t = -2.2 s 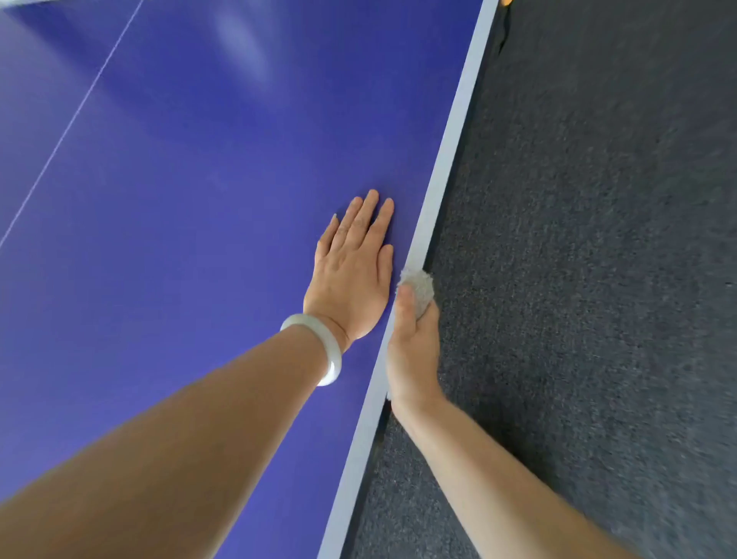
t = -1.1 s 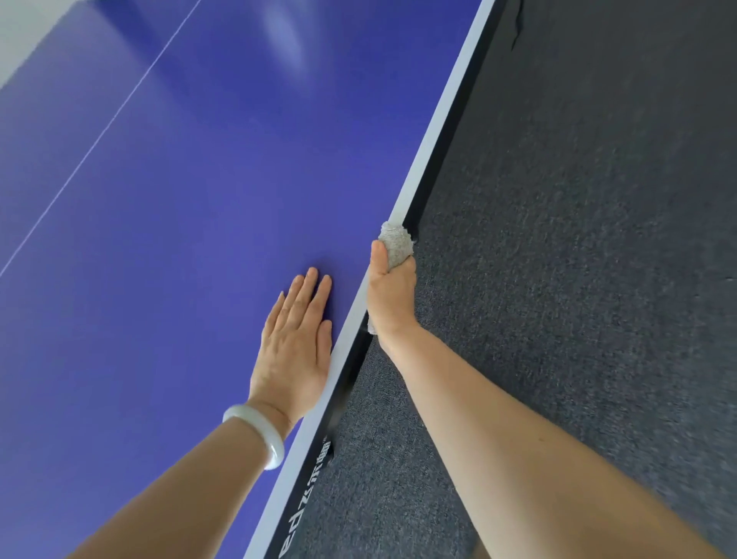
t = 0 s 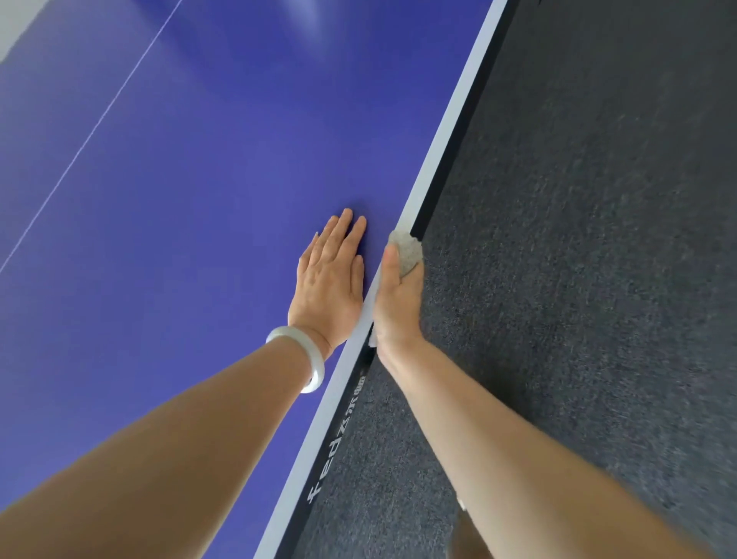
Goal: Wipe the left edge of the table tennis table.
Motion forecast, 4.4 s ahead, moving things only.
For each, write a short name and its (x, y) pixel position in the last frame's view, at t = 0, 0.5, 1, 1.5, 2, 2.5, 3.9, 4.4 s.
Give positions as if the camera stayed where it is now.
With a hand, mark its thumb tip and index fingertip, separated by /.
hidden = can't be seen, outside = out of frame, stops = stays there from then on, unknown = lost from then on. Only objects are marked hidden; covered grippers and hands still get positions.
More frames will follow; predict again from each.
gray cleaning rag: (404, 256) (367, 346) (369, 334) (318, 458) (285, 540) (287, 537) outside (294, 488)
left hand: (353, 256)/(355, 216) (353, 256)/(357, 219) (266, 440)/(274, 392) (250, 481)/(260, 423) (247, 480)/(257, 426) (244, 476)/(253, 429) (213, 557)/(233, 509) outside/(235, 509)
right hand: (389, 247)/(412, 249) (343, 341)/(373, 328) (347, 335)/(374, 324) (291, 466)/(347, 436) (251, 554)/(313, 504) (252, 548)/(304, 507) outside (284, 502)/(336, 465)

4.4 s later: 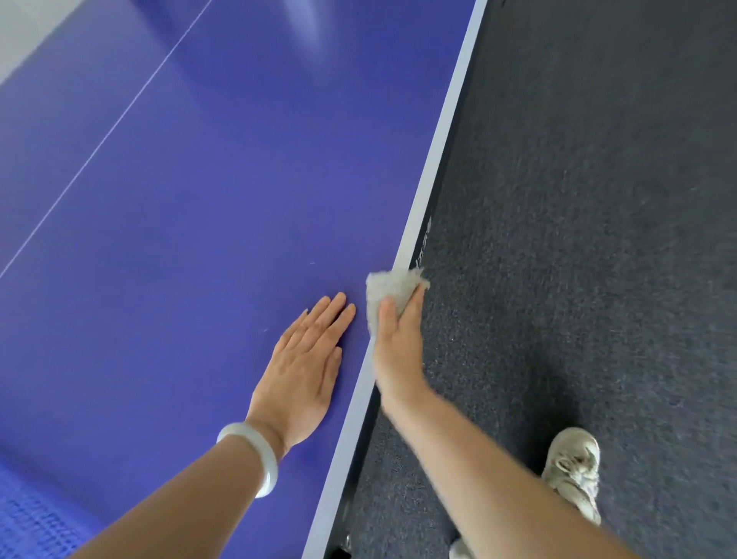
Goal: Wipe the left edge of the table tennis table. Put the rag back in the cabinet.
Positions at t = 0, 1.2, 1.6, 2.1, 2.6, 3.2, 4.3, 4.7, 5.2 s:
gray cleaning rag: (390, 295) (452, 97) (460, 70) (474, 29) outside outside outside outside outside
left hand: (333, 348)/(346, 307) (405, 98)/(387, 79) (408, 90)/(389, 76) (425, 22)/(416, 15) outside outside outside outside outside
right hand: (388, 296)/(422, 279) (452, 88)/(470, 99) (460, 59)/(476, 74) (475, 15)/(488, 33) outside outside outside outside outside

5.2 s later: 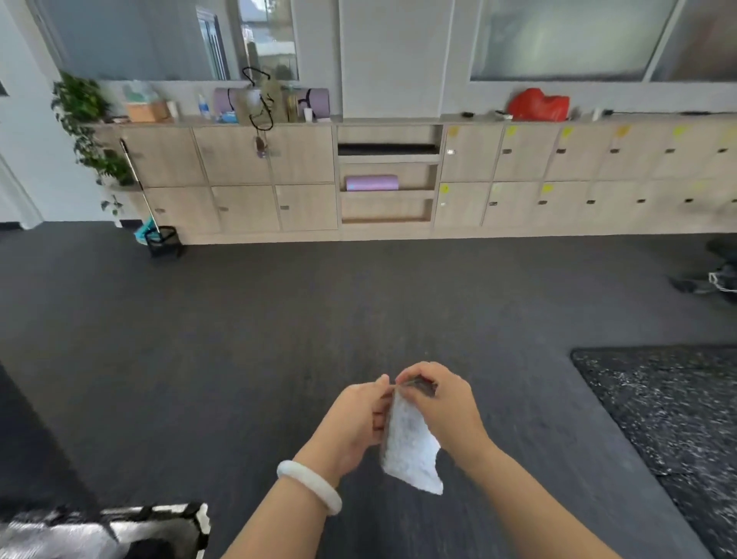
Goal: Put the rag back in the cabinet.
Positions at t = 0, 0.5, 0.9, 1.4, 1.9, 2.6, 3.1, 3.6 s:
gray cleaning rag: (410, 444) (392, 274) (380, 208) (376, 168) (388, 141) (373, 120) (369, 114) (362, 118)
left hand: (393, 384)/(411, 400) (361, 259)/(368, 266) (370, 190)/(374, 195) (373, 157)/(371, 152) (379, 135)/(377, 133) (367, 109)/(368, 112) (362, 112)/(360, 110) (355, 113)/(355, 113)
right hand: (405, 394)/(397, 384) (407, 256)/(410, 254) (376, 192)/(376, 190) (379, 153)/(378, 152) (395, 129)/(394, 129) (379, 117)/(379, 121) (374, 111)/(376, 108) (368, 115)/(368, 112)

